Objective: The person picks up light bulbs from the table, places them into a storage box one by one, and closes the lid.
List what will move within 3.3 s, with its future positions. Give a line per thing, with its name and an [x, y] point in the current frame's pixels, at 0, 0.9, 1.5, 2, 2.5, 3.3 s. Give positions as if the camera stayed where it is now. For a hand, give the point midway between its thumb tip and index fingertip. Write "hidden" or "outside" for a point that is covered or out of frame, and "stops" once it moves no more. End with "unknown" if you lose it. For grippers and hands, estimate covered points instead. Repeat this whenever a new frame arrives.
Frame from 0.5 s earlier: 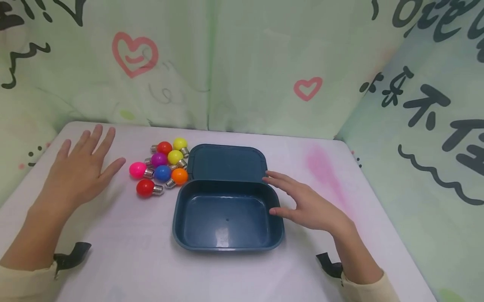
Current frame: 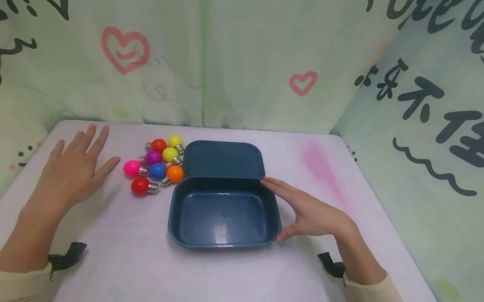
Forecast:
left hand: [122, 146] [125, 149] [126, 152] [127, 155] [145, 149] [161, 140]
right hand: [274, 209] [275, 200] [275, 195] stops

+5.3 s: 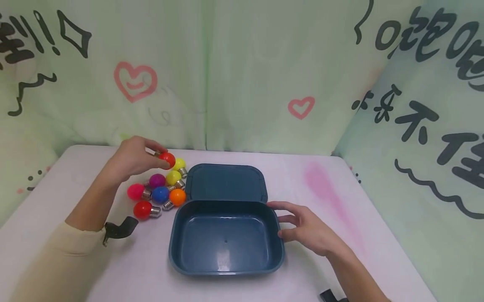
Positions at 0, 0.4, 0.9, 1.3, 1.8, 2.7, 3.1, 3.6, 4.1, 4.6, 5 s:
red light bulb: [166, 159] [173, 168] [180, 177] [189, 192] [196, 202] [198, 222] [198, 229] [198, 232] [197, 233] [196, 229] [189, 226]
left hand: [176, 158] [183, 166] [190, 177] [199, 192] [206, 204] [206, 224] [207, 227] [206, 229] [205, 229] [208, 226] [207, 219]

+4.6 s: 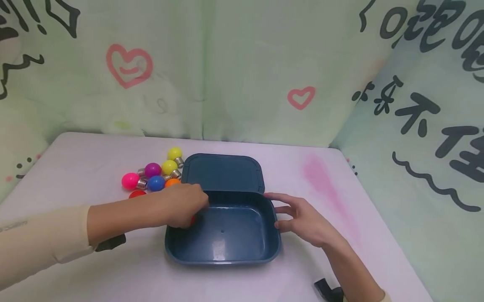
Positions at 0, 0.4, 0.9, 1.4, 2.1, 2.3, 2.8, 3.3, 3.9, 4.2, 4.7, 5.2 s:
yellow light bulb: [175, 154] [175, 154] [175, 154] [175, 154] [175, 154] [175, 154] [175, 154] [181, 153] [183, 147] [186, 143] [199, 153] [216, 179]
left hand: [205, 217] [205, 210] [198, 190] [177, 159] [171, 151] [177, 152] [189, 154] [192, 158] [194, 151] [197, 147] [210, 157] [225, 185]

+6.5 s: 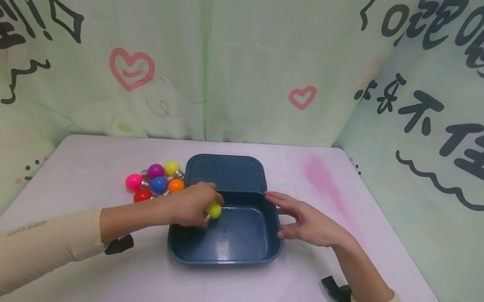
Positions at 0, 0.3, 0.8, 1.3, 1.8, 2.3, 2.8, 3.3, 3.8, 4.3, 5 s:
yellow light bulb: [213, 211] [212, 212] [209, 215] [209, 216] [204, 215] stops
red light bulb: [143, 196] [143, 196] [143, 196] [143, 196] [143, 196] [143, 196] [143, 196] [144, 196] [145, 195] [146, 195] [186, 185]
left hand: [222, 215] [220, 218] [218, 219] [217, 218] [216, 202] [183, 177] [162, 192] [165, 197] [163, 197] [161, 195] [200, 191]

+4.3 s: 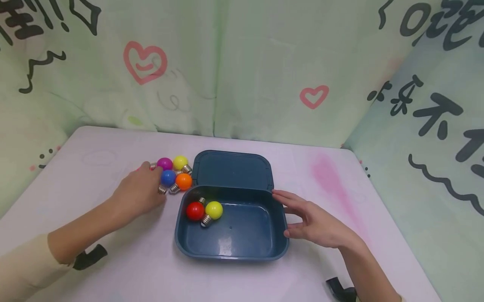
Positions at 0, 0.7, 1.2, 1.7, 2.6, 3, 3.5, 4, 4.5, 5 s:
red light bulb: [157, 189] [197, 180] [208, 203] [203, 225] [199, 237] [197, 238] [193, 234] stops
left hand: [170, 189] [209, 187] [219, 209] [215, 228] [209, 239] [209, 238] [210, 228] [197, 188] [174, 169] [160, 171]

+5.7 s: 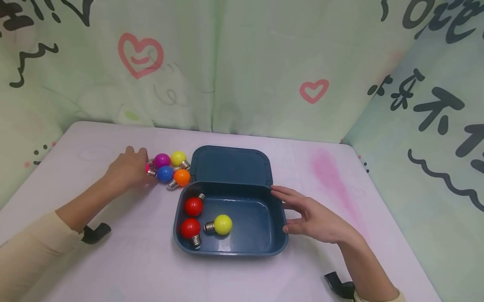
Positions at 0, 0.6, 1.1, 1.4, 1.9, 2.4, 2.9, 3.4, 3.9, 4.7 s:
pink light bulb: [147, 169] [146, 169] [143, 167] [144, 164] [162, 166] [188, 178] [210, 196] [220, 205] [220, 211] [218, 214]
left hand: [158, 172] [158, 174] [155, 171] [159, 167] [179, 167] [203, 180] [222, 197] [231, 209] [229, 214] [227, 218]

